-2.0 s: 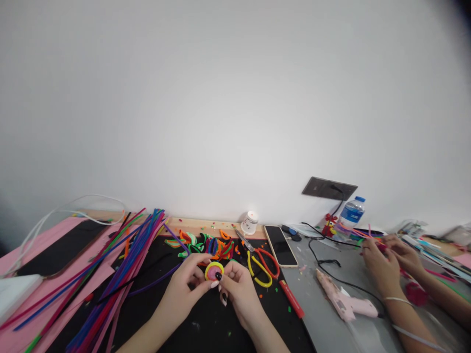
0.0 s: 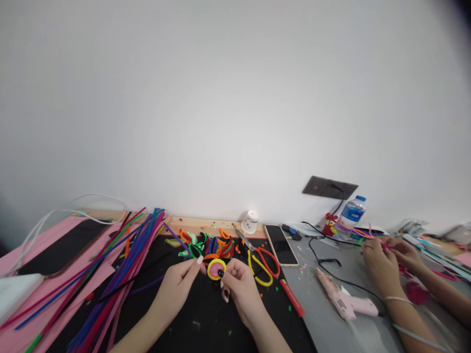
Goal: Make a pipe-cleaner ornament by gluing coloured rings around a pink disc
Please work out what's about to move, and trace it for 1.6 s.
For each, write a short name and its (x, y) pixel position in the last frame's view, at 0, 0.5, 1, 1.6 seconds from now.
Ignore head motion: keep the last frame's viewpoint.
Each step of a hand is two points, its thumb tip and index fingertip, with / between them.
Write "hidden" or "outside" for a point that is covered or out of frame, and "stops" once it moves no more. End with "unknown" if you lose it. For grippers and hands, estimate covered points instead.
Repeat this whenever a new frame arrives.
left hand: (202, 260)/(199, 279) (197, 254)/(203, 257) (193, 249)/(186, 268) (190, 247)/(197, 243)

